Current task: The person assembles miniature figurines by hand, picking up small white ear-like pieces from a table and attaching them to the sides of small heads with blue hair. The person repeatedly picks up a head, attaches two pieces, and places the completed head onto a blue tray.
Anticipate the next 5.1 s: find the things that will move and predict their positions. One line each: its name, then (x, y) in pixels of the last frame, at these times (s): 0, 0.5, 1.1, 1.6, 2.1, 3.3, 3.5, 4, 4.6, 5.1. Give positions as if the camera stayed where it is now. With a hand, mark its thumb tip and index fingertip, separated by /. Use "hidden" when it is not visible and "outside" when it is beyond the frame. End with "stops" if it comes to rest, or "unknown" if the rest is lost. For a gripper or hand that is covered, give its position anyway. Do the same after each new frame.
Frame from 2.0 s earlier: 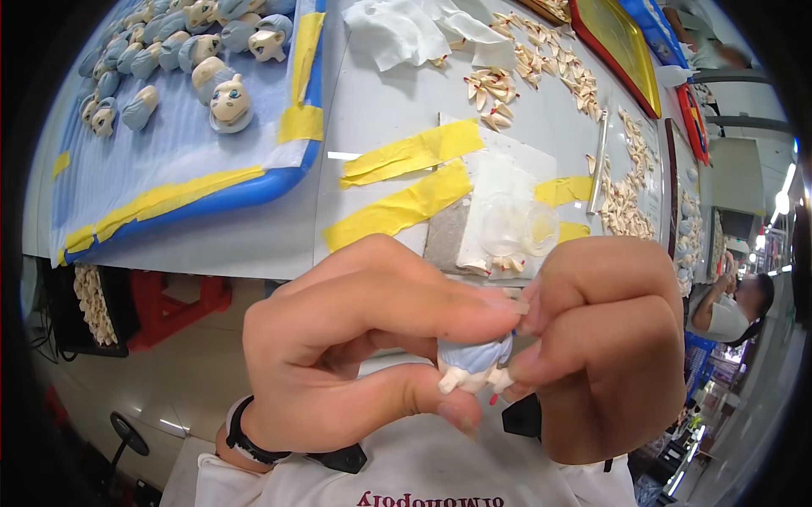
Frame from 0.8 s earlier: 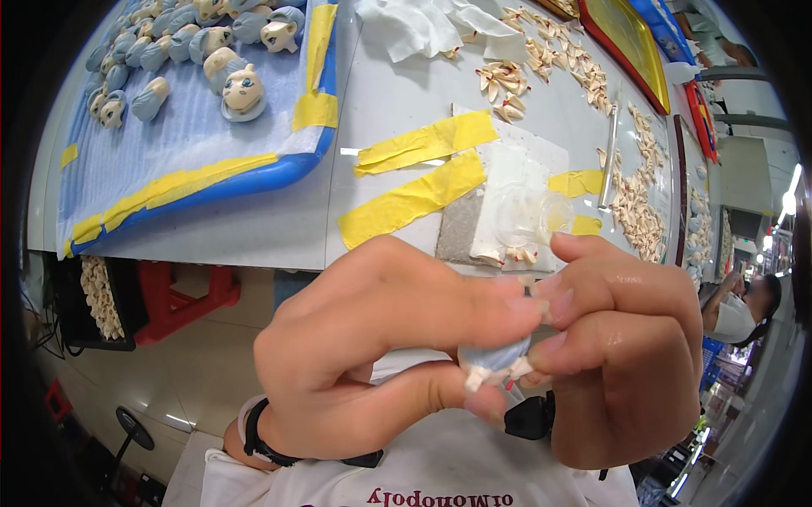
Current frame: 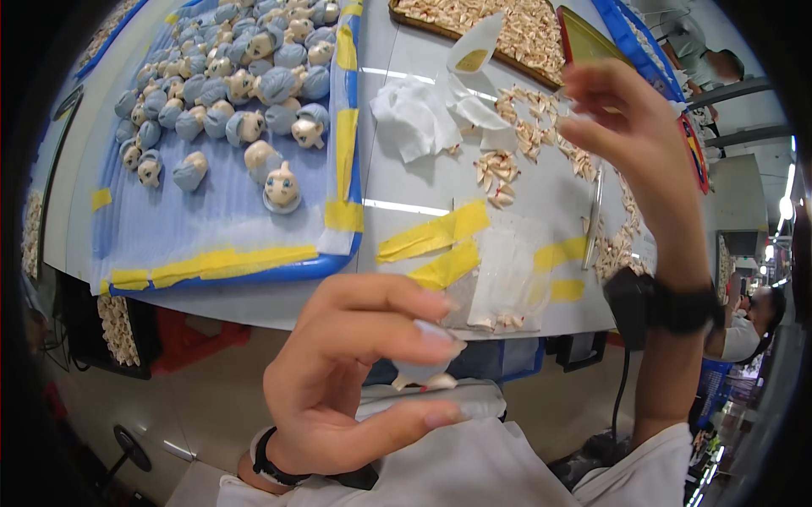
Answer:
blue-haired figurine head: (425, 365) (384, 342) (412, 371) (415, 375) (411, 368) (383, 377) (402, 387) (437, 387) (445, 399) (466, 372)
glue bottle with yellow label: (475, 48) (596, 77) (614, 284) (614, 300) (645, 277) (475, 56) stops
small pointed ear piece: (439, 382) (382, 376) (395, 382) (389, 379) (386, 375) hidden hidden hidden hidden (440, 376)
small pointed ear piece: hidden hidden hidden hidden hidden (556, 147) (634, 175) (626, 333) (616, 307) (544, 296)
left hand: (446, 408)/(429, 347) (415, 394)/(372, 319) (442, 441)/(396, 335) (444, 422)/(393, 341) (430, 402)/(404, 340) (416, 408)/(407, 362) (426, 416)/(420, 370) (454, 426)/(453, 374) (460, 443)/(440, 377) (485, 437)/(454, 331)
right hand: (566, 124)/(572, 86) (603, 85)/(577, 61) (633, 302)/(619, 254) (608, 313)/(621, 270) (662, 286)/(653, 251) (567, 155)/(573, 146) (648, 194)/(650, 176) (642, 318)/(641, 308) (616, 313)/(632, 299) (574, 299)/(576, 298)

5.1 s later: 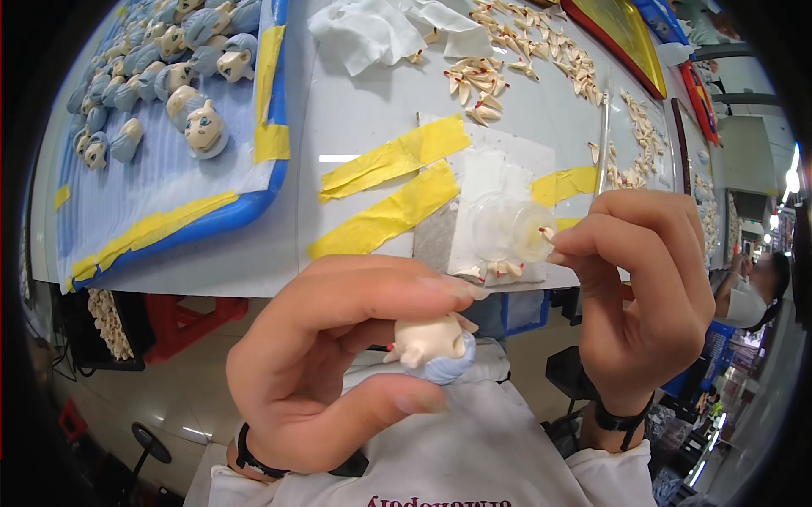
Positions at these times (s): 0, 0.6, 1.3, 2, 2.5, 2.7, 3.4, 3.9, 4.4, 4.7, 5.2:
blue-haired figurine head: (433, 346) (471, 373) (654, 303) hidden hidden hidden hidden hidden hidden hidden hidden
blue-haired figurine head: (206, 133) (206, 133) (206, 133) (190, 136) (135, 182) (171, 287) (381, 350) (379, 338) (373, 343) (388, 341) (434, 360)
small pointed ear piece: (393, 352) (429, 377) hidden hidden hidden hidden hidden hidden hidden hidden hidden
small pointed ear piece: (548, 236) (497, 367) hidden hidden hidden hidden hidden hidden hidden hidden hidden
small pointed ear piece: hidden hidden hidden hidden hidden (690, 269) (699, 184) (772, 232) (580, 239) (553, 231) (580, 367)
left hand: (462, 443)/(415, 285) (509, 450)/(446, 304) (451, 391)/(448, 350) (181, 154)/(181, 119) (118, 200)/(118, 170) (174, 372)/(157, 265) (381, 401)/(353, 304) (390, 412)/(350, 309) (394, 407)/(345, 294) (415, 407)/(374, 287) (480, 421)/(441, 321)
right hand: (587, 241)/(591, 237) (514, 356)/(543, 360) (650, 321)/(673, 249) (669, 188)/(673, 175) (696, 214)/(699, 211) (697, 270)/(699, 259) (721, 190)/(695, 171) (781, 249)/(767, 213) (607, 244)/(613, 221) (577, 233)/(588, 216) (582, 369)/(616, 341)

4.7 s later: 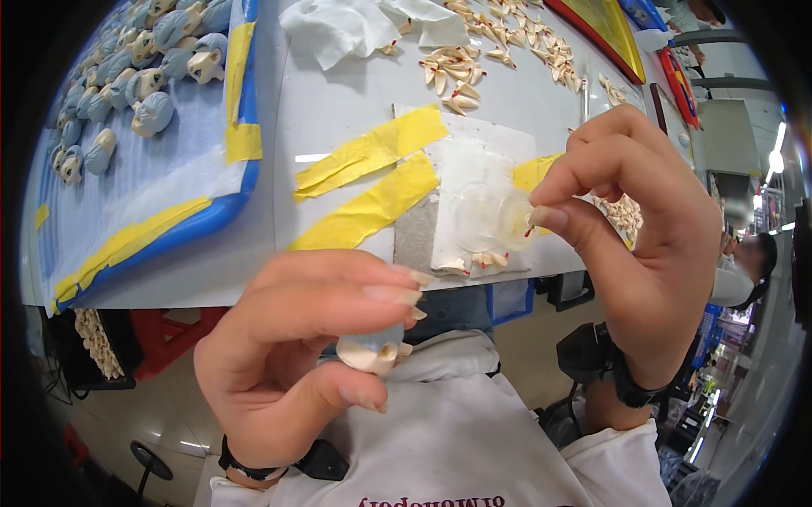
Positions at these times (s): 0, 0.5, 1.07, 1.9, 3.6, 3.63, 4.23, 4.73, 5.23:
blue-haired figurine head: (370, 346) (422, 374) (473, 387) (474, 412) (392, 433) (387, 434) (399, 379) (420, 383) (464, 394)
small pointed ear piece: (535, 219) (574, 359) (552, 417) (493, 406) (349, 408) (344, 409) (355, 384) (365, 362) (406, 389)
small pointed ear piece: hidden hidden hidden hidden (646, 242) (635, 235) (527, 226) (561, 246) (482, 373)
left hand: (405, 413)/(352, 290) (473, 421)/(424, 321) (468, 415)/(464, 339) (469, 416)/(465, 362) (449, 458)/(368, 348) (443, 453)/(377, 349) (446, 472)/(411, 405) (472, 437)/(402, 297) (468, 438)/(412, 327)
right hand: (561, 220)/(572, 202) (575, 361)/(608, 330) (538, 424)/(585, 390) (483, 371)/(503, 424) (649, 251)/(664, 234) (637, 246)/(655, 229) (557, 236)/(573, 225) (559, 263)/(587, 253) (493, 362)/(523, 379)

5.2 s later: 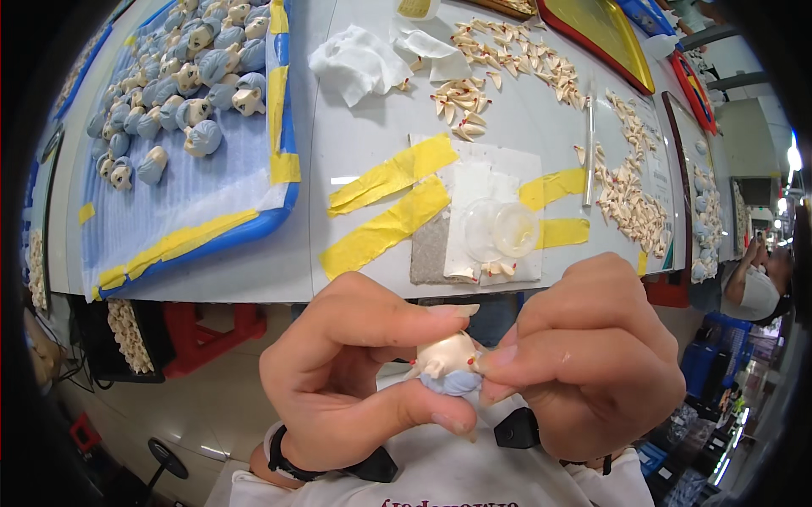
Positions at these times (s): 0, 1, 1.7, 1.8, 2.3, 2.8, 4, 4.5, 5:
blue-haired figurine head: (449, 363) (705, 239) hidden hidden hidden hidden hidden hidden hidden
blue-haired figurine head: hidden hidden (184, 149) (162, 151) (402, 325) hidden (438, 367) (425, 357) (414, 341)
blue-haired figurine head: (202, 138) (202, 138) (237, 170) (243, 168) stops
small pointed ear piece: hidden hidden (565, 87) (560, 92) (576, 89) (566, 75) hidden (665, 239) (605, 239)
left hand: (466, 422)/(421, 318) (193, 172)/(210, 102) (176, 190)/(180, 139) (167, 191)/(164, 151) (407, 362)/(401, 321) (451, 389)/(459, 372) (448, 410)/(449, 341) (444, 419)/(443, 334) (428, 376)/(417, 318)
right hand: (494, 357)/(510, 363) (707, 253)/(709, 232) (579, 103)/(575, 84) (578, 101)/(577, 86) (585, 95)/(591, 84) (577, 79)/(585, 74) (710, 283)/(698, 267) (674, 239)/(681, 225) (610, 224)/(626, 223)

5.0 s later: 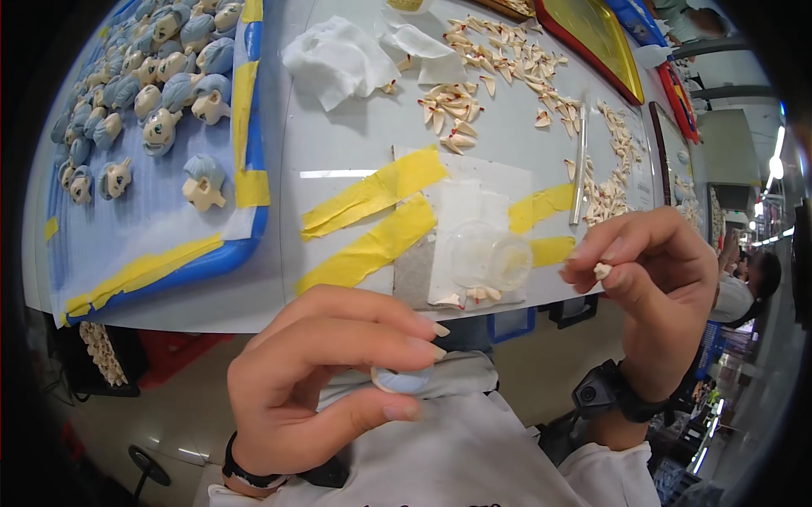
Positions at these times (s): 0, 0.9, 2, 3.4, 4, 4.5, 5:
blue-haired figurine head: (401, 376) (417, 389) (416, 388) (418, 358) (354, 353) (392, 368) (388, 388)
small pointed ear piece: (601, 270) (612, 289) (531, 256) (451, 362) hidden hidden (350, 409)
small pointed ear piece: hidden hidden hidden (612, 214) (629, 236) (644, 257) (623, 292)
left hand: (416, 409)/(404, 354) (446, 453)/(406, 340) (451, 445)/(419, 358) (443, 418)/(378, 331) (393, 389)/(349, 327) (397, 423)/(401, 348) (420, 439)/(390, 368)
right hand: (610, 257)/(622, 252) (630, 296)/(630, 272) (557, 266)/(574, 261) (626, 224)/(629, 209) (671, 226)/(670, 216) (636, 261)/(637, 240) (637, 294)/(644, 285)

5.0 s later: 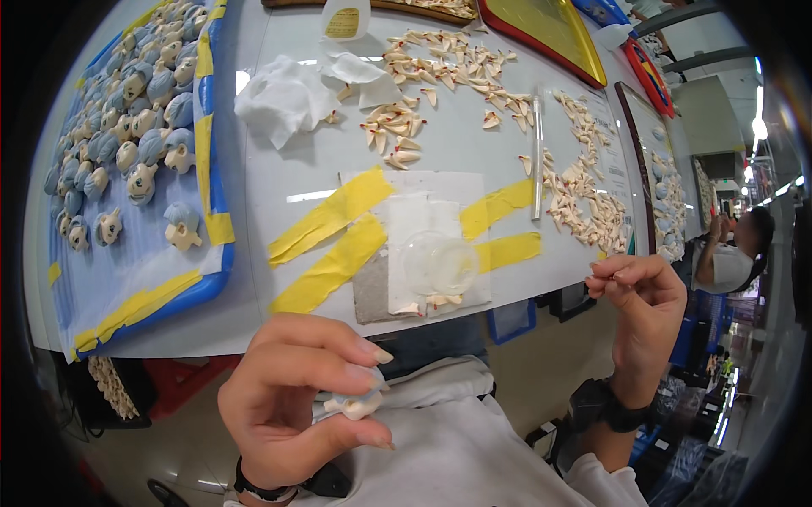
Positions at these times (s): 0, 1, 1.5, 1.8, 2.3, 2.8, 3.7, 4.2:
blue-haired figurine head: (355, 393) (363, 372) (399, 393) (418, 409) (452, 405) (668, 230) hidden hidden
blue-haired figurine head: (108, 227) (108, 227) (108, 227) (108, 227) (108, 227) (107, 249) (108, 297) (299, 371)
small pointed ear piece: (322, 413) (350, 398) (366, 389) hidden hidden hidden hidden hidden
small pointed ear piece: (599, 280) (470, 267) (441, 420) (441, 411) (471, 396) hidden hidden hidden
small pointed ear piece: hidden hidden hidden hidden hidden hidden (624, 192) (632, 263)
left hand: (391, 440)/(354, 374) (409, 429)/(364, 344) (438, 451)/(394, 364) (429, 432)/(401, 386) (458, 410)/(457, 382) (139, 233)/(135, 174) (129, 321)/(119, 283) (318, 405)/(285, 332)
right hand: (614, 280)/(620, 271) (503, 256)/(505, 241) (455, 398)/(480, 401) (449, 377)/(471, 398) (467, 421)/(504, 327) (667, 236)/(670, 222) (633, 193)/(633, 190) (638, 261)/(641, 245)

